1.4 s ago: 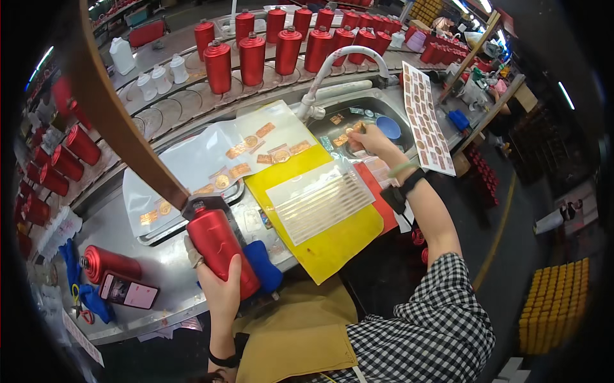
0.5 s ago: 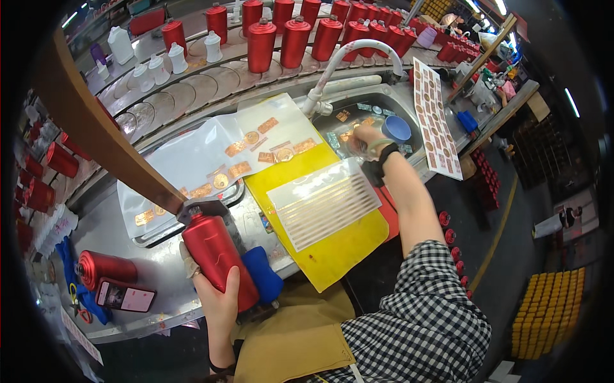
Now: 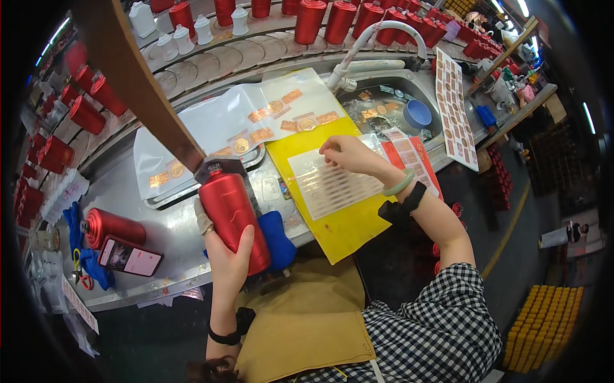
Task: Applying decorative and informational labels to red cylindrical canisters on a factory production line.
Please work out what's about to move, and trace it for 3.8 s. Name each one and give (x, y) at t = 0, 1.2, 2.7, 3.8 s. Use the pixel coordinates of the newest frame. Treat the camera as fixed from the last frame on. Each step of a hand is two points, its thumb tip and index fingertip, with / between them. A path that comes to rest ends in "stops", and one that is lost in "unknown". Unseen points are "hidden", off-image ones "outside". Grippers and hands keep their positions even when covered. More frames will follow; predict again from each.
thin gold decal strip: hidden (322, 172) hidden (309, 234)
left hand: (248, 228)/(200, 199) (250, 226)/(203, 196) (246, 225)/(202, 193) (264, 260)/(216, 224)
right hand: (326, 154)/(324, 156) (317, 168)/(325, 164) (352, 139)/(347, 129) (320, 239)/(324, 235)

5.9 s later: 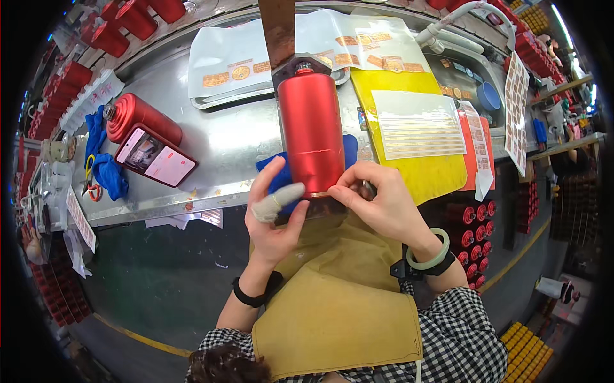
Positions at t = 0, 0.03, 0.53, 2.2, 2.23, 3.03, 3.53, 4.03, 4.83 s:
thin gold decal strip: (319, 194) (319, 194) (324, 191) (330, 192) (331, 193) (329, 189) (332, 188) (329, 191) (324, 192)
left hand: (300, 200)/(292, 173) (301, 202)/(299, 182) (313, 193)/(315, 186) (310, 196)/(316, 190) (311, 196)/(317, 189) (315, 189)/(318, 185) (315, 190)/(319, 181) (309, 190)/(311, 185) (305, 187)/(310, 182)
right hand: (333, 192)/(344, 192) (333, 192)/(344, 192) (333, 189)/(343, 189) (347, 187)/(353, 188) (347, 187)/(353, 188) (344, 184)/(351, 185) (345, 183)/(353, 185) (346, 184)/(353, 185) (342, 187)/(349, 188)

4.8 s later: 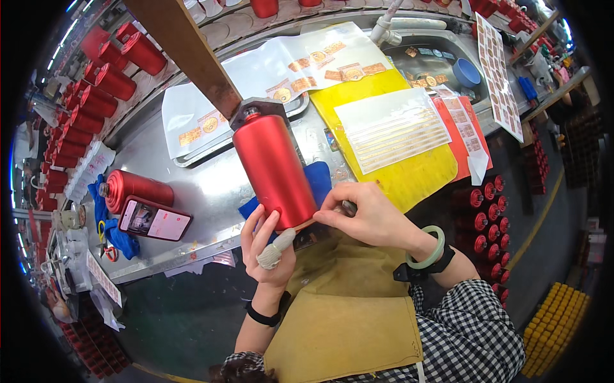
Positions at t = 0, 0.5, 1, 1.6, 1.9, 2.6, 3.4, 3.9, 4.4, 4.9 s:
small dark scraper card: (348, 208) (346, 208) (345, 208) (342, 209) (358, 197) (368, 200) hidden hidden hidden hidden
left hand: (287, 224)/(288, 219) (290, 225)/(282, 219) (284, 225)/(281, 222) (291, 225)/(282, 218) (294, 224)/(286, 219) (314, 224)/(305, 220) (316, 209)/(312, 213) (312, 210)/(311, 213) (318, 212)/(310, 215) (319, 211)/(309, 217)
right hand: (319, 218)/(329, 215) (317, 217)/(327, 215) (314, 219)/(326, 216) (313, 219)/(324, 215) (329, 203)/(338, 202) (350, 171)/(346, 182) (358, 145)/(344, 158) unknown

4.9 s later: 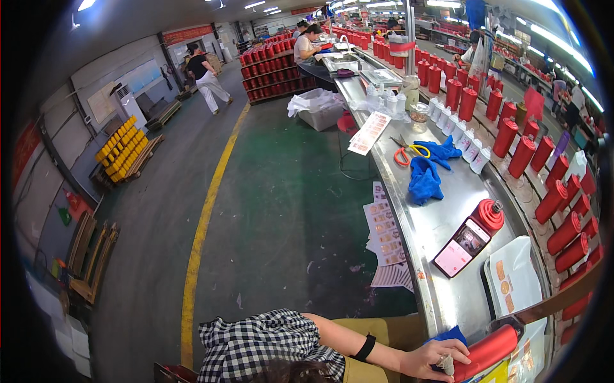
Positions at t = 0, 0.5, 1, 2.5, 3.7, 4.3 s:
left hand: (451, 381)/(448, 376) (447, 382)/(464, 364) (447, 380)/(464, 363) (441, 361)/(448, 365) stops
right hand: outside/(457, 382) outside outside outside outside (449, 382)/outside

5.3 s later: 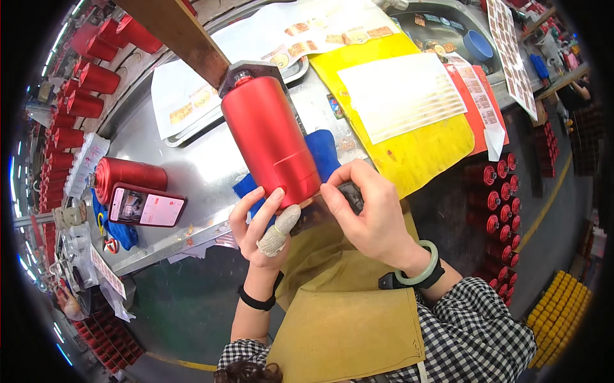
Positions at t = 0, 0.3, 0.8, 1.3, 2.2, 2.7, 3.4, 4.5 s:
small dark scraper card: (350, 198) (346, 203) (340, 202) (359, 192) hidden hidden hidden outside
left hand: (287, 207)/(287, 203) (286, 206)/(287, 203) (285, 207)/(291, 205) (295, 203)/(305, 200) (308, 205)/(316, 193) (309, 209)/(318, 193) (319, 220)/(320, 196) (316, 205)/(328, 195)
right hand: (326, 191)/(335, 186) (321, 196)/(331, 190) (314, 200)/(329, 191) (338, 185)/(342, 181) unknown

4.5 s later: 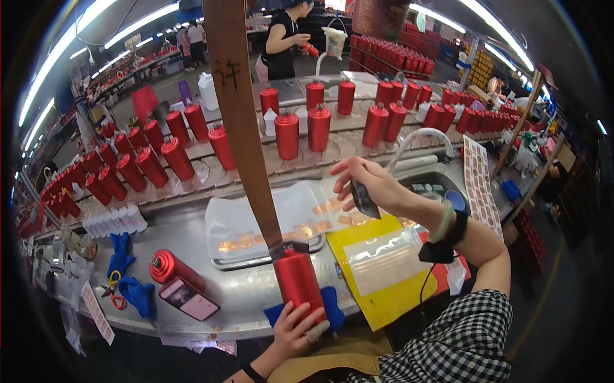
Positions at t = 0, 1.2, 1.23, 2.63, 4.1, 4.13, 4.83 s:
small dark scraper card: (365, 199) (369, 307) (368, 308) (318, 333) (324, 336) (324, 336) (323, 329)
left hand: (318, 330)/(328, 324) (310, 329)/(324, 321) (310, 329)/(324, 321) (312, 321)/(297, 299) (305, 326)/(304, 309) (306, 327)/(310, 310) (298, 324)/(286, 304)
right hand: (348, 157)/(331, 175) (370, 304)/(363, 285) (369, 305)/(364, 283) (334, 334)/(323, 326) (340, 329)/(329, 326) (340, 331)/(328, 329) (339, 325)/(328, 323)

